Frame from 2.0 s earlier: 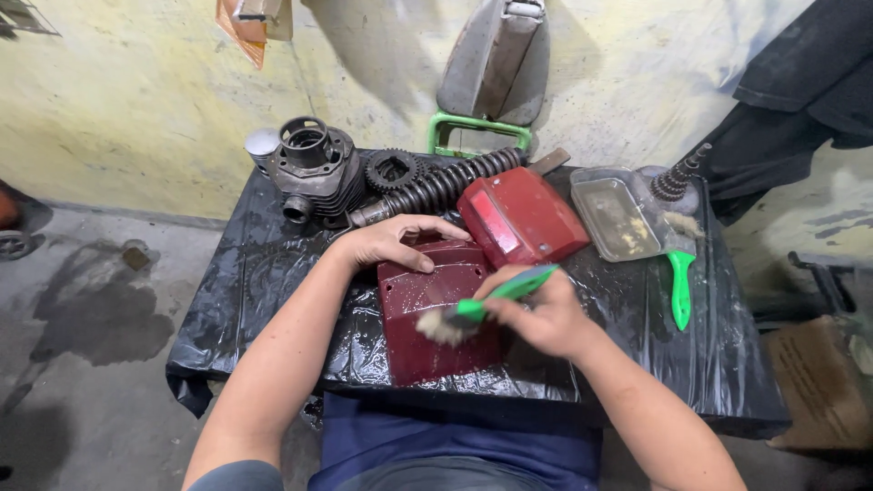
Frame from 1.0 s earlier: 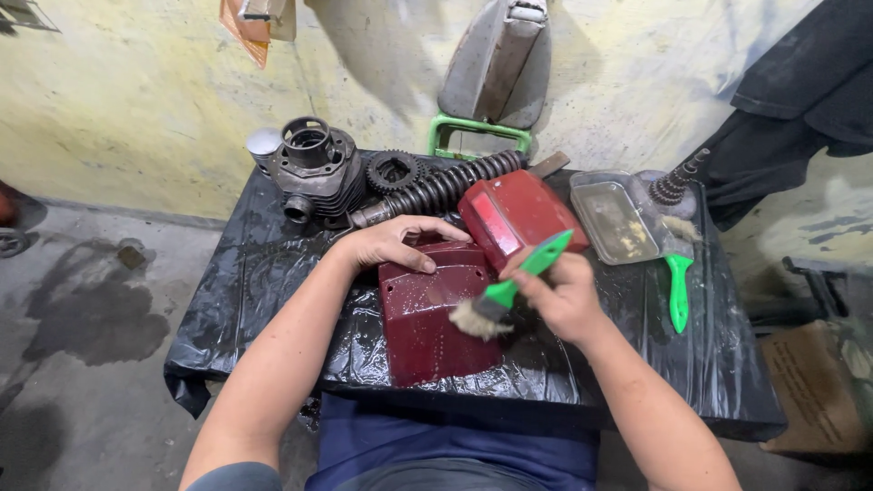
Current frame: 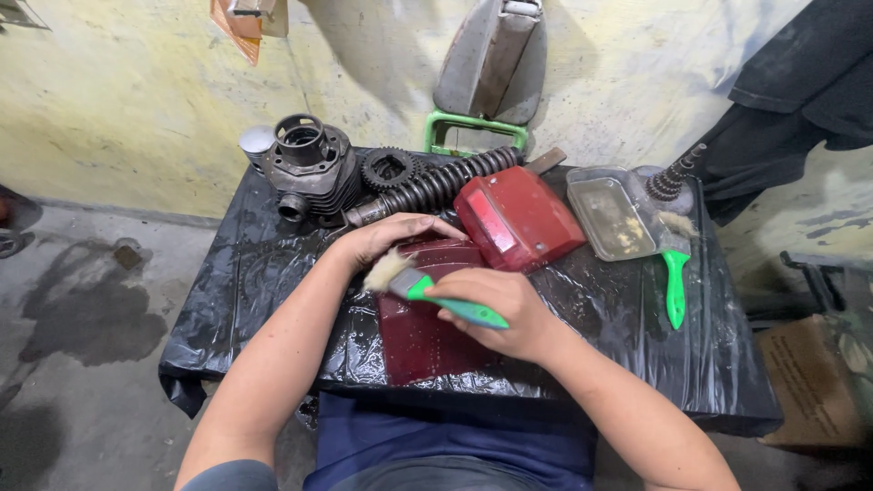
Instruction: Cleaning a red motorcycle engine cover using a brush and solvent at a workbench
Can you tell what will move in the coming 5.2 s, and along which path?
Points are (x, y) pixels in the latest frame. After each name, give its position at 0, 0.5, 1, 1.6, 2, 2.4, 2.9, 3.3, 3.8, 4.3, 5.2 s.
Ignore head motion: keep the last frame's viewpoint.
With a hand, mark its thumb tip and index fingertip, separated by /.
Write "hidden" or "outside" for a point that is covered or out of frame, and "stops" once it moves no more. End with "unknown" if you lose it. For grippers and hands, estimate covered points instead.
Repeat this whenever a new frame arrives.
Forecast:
dark red glossy cover: (434, 311) (434, 310) (433, 308) (433, 308) (434, 308) (433, 310) (432, 311) (432, 310) (433, 310) (432, 310) (421, 290)
green-handled paintbrush: (431, 293) (497, 277) (437, 328) (450, 308) (438, 331) (483, 305) (481, 320) (506, 310) (521, 252) (489, 318) (386, 424)
left hand: (438, 224)/(467, 238) (435, 220)/(464, 233) (442, 237)/(468, 241) (438, 241)/(465, 240) (439, 242)/(466, 240) (439, 244)/(465, 241) (438, 246)/(464, 242) (433, 274)/(461, 239) (437, 264)/(459, 234) (438, 266)/(464, 232) (426, 238)/(442, 224)
right hand: (438, 311)/(429, 294) (494, 283)/(492, 271) (451, 338)/(431, 327) (458, 309)/(445, 291) (448, 328)/(432, 324) (493, 297)/(471, 297) (472, 308)/(479, 315) (495, 301)/(499, 308) (527, 246)/(514, 241) (485, 307)/(475, 313) (372, 406)/(369, 429)

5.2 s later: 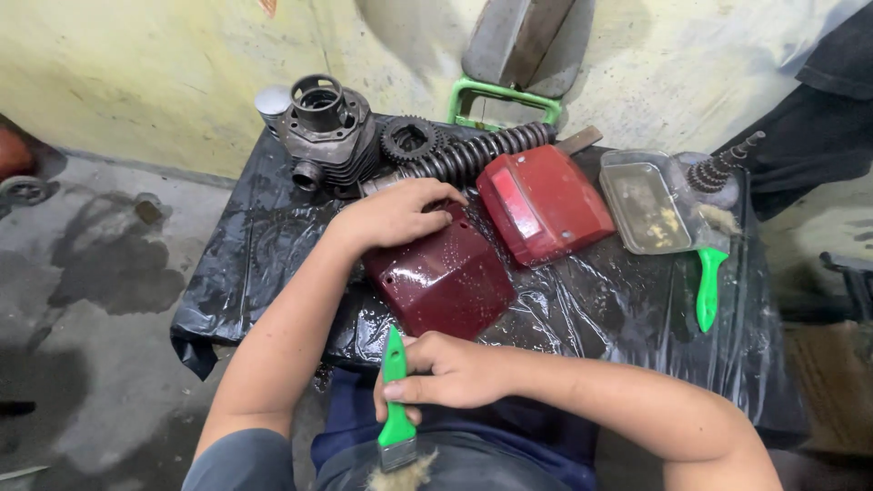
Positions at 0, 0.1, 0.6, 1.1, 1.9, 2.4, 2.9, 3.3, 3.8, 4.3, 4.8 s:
dark red glossy cover: (439, 271) (441, 268) (430, 253) (449, 257) (444, 230) (442, 258) stops
green-handled paintbrush: (397, 412) (407, 416) (488, 312) (461, 218) (359, 289) (373, 265) (402, 275) (385, 246) (466, 266) (449, 186) (502, 251)
left hand: (449, 217)/(465, 204) (437, 214)/(450, 202) (397, 244)/(383, 211) (395, 270)/(399, 205) (445, 199)/(467, 175) (437, 204)/(474, 179) (437, 203)/(474, 180) (434, 188)/(472, 180) (434, 204)/(473, 176) (439, 188)/(469, 165) (434, 215)/(470, 177)
right hand: (384, 394)/(379, 415) (394, 397)/(391, 420) (487, 285)/(476, 311) (473, 224)/(458, 209) (365, 309)/(372, 295) (370, 276)/(353, 261) (399, 289)/(407, 282) (376, 257)/(359, 243) (464, 260)/(459, 271) (457, 193)/(439, 189) (513, 254)/(492, 256)

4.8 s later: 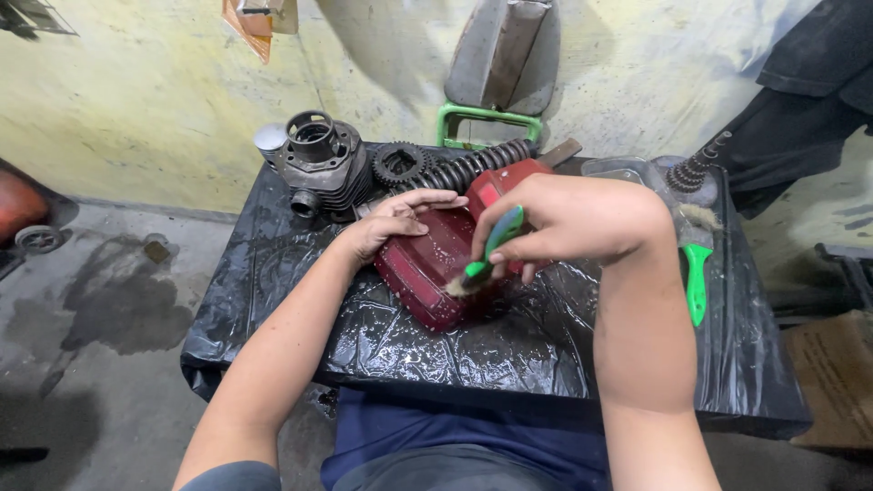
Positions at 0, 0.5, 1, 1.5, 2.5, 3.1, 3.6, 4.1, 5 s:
green-handled paintbrush: (486, 258) (447, 208) (473, 238) (446, 199) (431, 200) (482, 251) (435, 193) (496, 242) (497, 184)
left hand: (425, 231)/(457, 193) (418, 200)/(446, 191) (428, 217)/(459, 192) (415, 223)/(453, 194) (400, 179)/(443, 189) (404, 179)/(457, 189) (402, 175)/(448, 182) (421, 201)/(460, 194) (477, 329)/(429, 210)
right hand: (495, 260)/(477, 263) (457, 206)/(434, 201) (474, 235)/(461, 240) (458, 206)/(438, 196) (440, 206)/(424, 205) (469, 240)/(469, 244) (445, 195)/(435, 194) (494, 246)/(478, 240) (492, 173)/(485, 175)

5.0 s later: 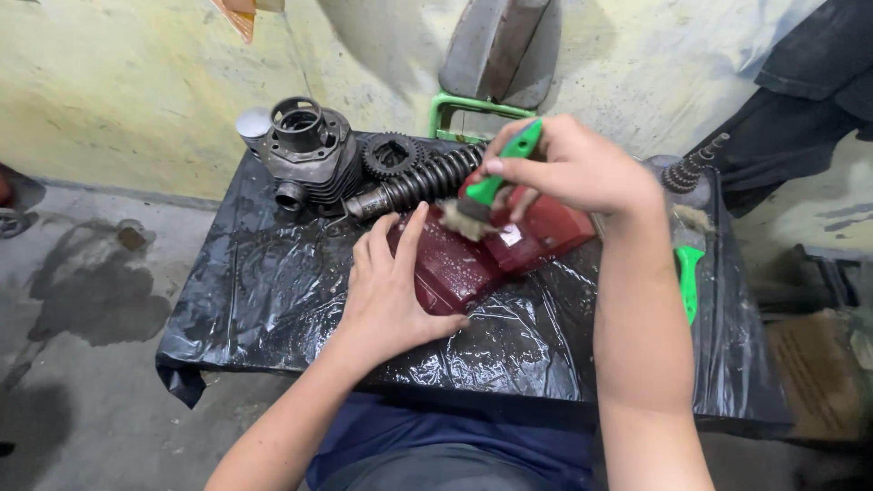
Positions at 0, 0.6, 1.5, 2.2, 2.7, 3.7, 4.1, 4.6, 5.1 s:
dark red glossy cover: (442, 262) (404, 281) (399, 291) stops
green-handled paintbrush: (492, 180) (475, 223) (477, 231) (486, 272) (487, 288) (490, 276) (469, 243) (472, 228) (463, 229)
left hand: (468, 328)/(421, 204) (392, 306)/(383, 219) (386, 235)/(429, 203) (368, 251)/(428, 205) (368, 250)/(426, 203) (374, 250)/(424, 204) (382, 210)/(425, 201) (381, 206)/(423, 196) (377, 195)/(423, 193)
right hand: (488, 168)/(481, 170) (478, 204)/(471, 211) (480, 210)/(478, 217) (475, 240)/(475, 262) (473, 257)/(498, 275) (478, 243)/(500, 261) (475, 218)/(465, 234) (470, 216)/(472, 218) (465, 220)/(461, 224)

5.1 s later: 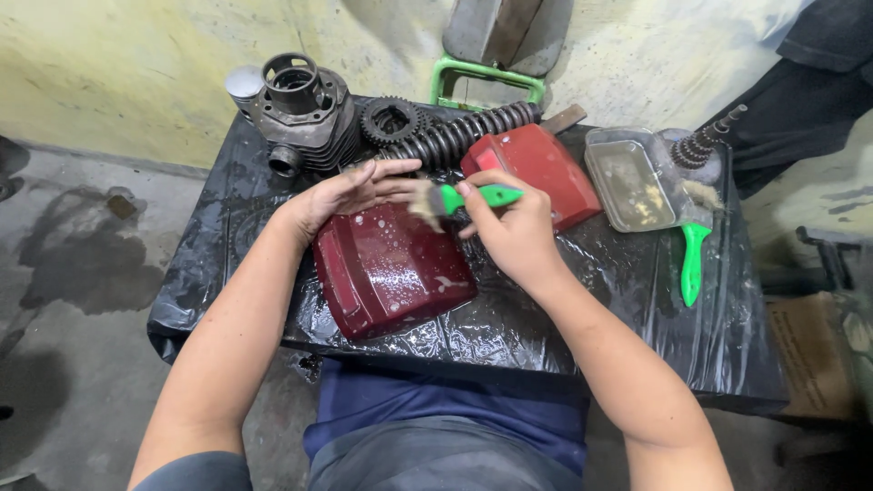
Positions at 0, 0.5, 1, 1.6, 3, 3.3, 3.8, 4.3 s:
green-handled paintbrush: (462, 198) (453, 219) (448, 208) (476, 244) (438, 376) (481, 307) (477, 246) (494, 233)
left hand: (373, 160)/(421, 160) (372, 169)/(420, 162) (376, 171)/(421, 158) (381, 191)/(419, 161) (380, 197)/(419, 167) (383, 196)/(422, 163) (388, 191)/(422, 164) (395, 195)/(427, 165)
right hand: (465, 188)/(461, 192) (470, 193)/(460, 200) (459, 196)/(452, 195) (470, 215)/(469, 235) (433, 426)/(452, 393) (464, 299)/(483, 310) (484, 214)/(479, 241) (489, 186)/(488, 222)

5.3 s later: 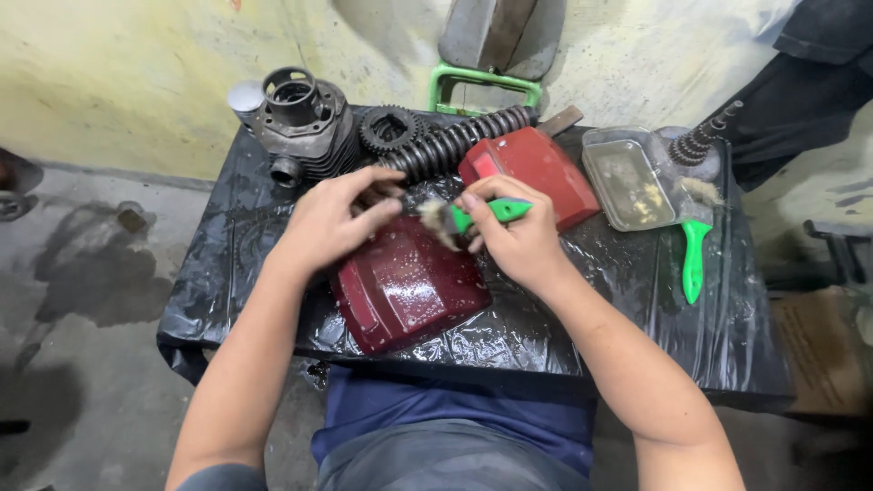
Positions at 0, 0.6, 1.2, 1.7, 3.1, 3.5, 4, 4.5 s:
dark red glossy cover: (408, 282) (424, 273) (441, 254) (439, 255) (439, 256) (433, 249) (440, 253) (441, 253)
green-handled paintbrush: (472, 215) (489, 211) (474, 208) (472, 210) (467, 201) (459, 267) (470, 194) (469, 228)
left hand: (402, 210)/(403, 176) (399, 347)/(407, 208) (410, 259)/(403, 165) (396, 207)/(417, 182) (384, 194)/(413, 169) stops
right hand: (468, 193)/(467, 212) (486, 177)/(498, 211) (473, 183)/(468, 195) (466, 191)/(471, 196) (460, 196)/(462, 198) (440, 249)/(452, 263) (466, 185)/(465, 189) (466, 192)/(464, 213)

